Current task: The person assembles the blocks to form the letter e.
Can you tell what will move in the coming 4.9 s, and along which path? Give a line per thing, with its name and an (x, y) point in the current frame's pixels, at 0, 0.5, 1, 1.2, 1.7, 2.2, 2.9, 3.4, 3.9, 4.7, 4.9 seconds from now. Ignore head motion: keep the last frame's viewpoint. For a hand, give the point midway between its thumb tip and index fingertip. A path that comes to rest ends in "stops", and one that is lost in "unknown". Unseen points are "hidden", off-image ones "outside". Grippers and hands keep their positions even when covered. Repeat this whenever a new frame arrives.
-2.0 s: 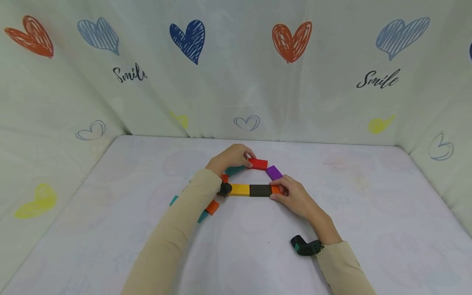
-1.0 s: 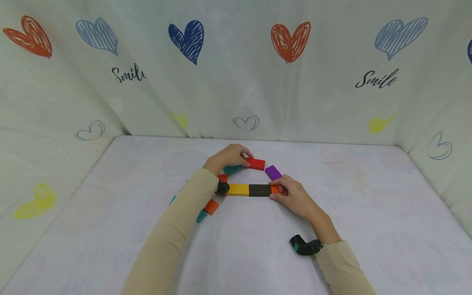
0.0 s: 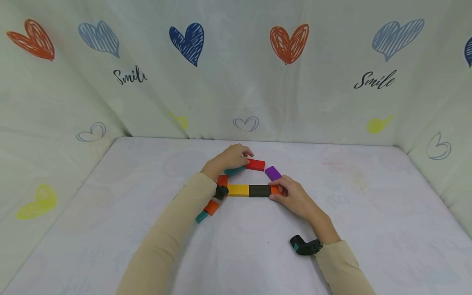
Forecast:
left hand: (248, 159) (262, 164) (261, 165) (261, 165) (256, 159) (238, 160) (231, 168) (232, 167) (232, 167) (221, 172) (218, 179)

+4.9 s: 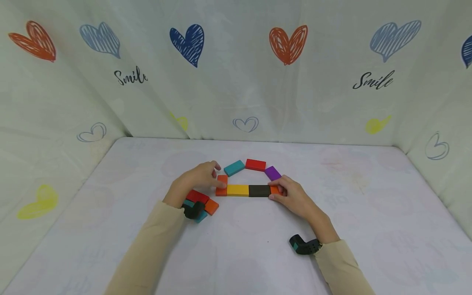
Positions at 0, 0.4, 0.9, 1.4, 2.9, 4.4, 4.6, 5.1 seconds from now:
teal rectangular block: (188, 204) (188, 204) (188, 204) (188, 204) (179, 210) (179, 209) (190, 211) (221, 221)
left hand: (218, 179) (216, 186) (216, 186) (216, 186) (176, 208) (173, 211) (184, 214) (216, 228)

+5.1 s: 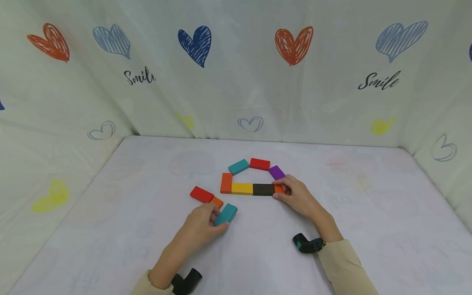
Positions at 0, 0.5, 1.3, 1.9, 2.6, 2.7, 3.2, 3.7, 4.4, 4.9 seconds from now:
teal rectangular block: (226, 215) (227, 213) (226, 207) (228, 205) stops
left hand: (220, 225) (221, 228) (222, 223) (222, 218) (224, 217) (224, 217) (225, 217) (225, 217) (207, 198) (186, 188)

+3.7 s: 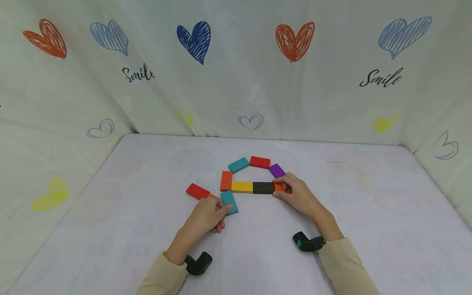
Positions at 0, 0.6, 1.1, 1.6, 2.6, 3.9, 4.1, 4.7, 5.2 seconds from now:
red rectangular block: (198, 192) (198, 192) (198, 192) (198, 193) (196, 194) (208, 198) (216, 203) (237, 217) (247, 224)
left hand: (225, 216) (206, 197) (185, 187) (189, 192) (189, 194) (199, 200) (208, 206) (229, 220) (240, 226)

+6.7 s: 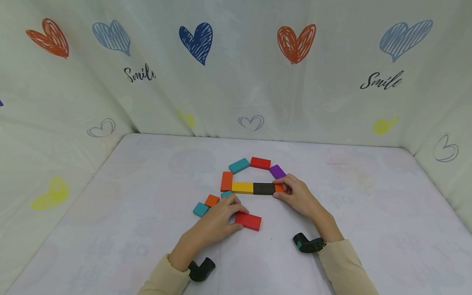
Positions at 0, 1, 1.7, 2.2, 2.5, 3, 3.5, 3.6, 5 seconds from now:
small teal square block: (201, 210) (201, 210) (201, 210) (201, 210) (201, 210) (201, 209) (201, 211) (201, 211) (232, 213)
left hand: (242, 224) (242, 223) (238, 215) (207, 201) (196, 208) (197, 214) (195, 214) (195, 214) (225, 219)

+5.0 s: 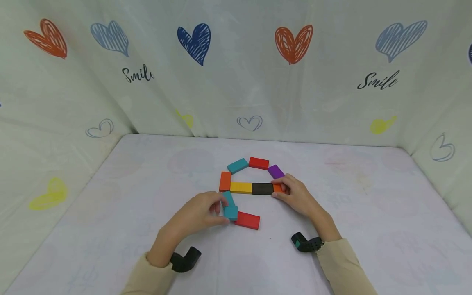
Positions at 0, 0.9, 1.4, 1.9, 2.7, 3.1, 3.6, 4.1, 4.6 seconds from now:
small teal square block: (231, 213) (265, 220) stops
left hand: (223, 219) (259, 225) (262, 228) (261, 228) unknown

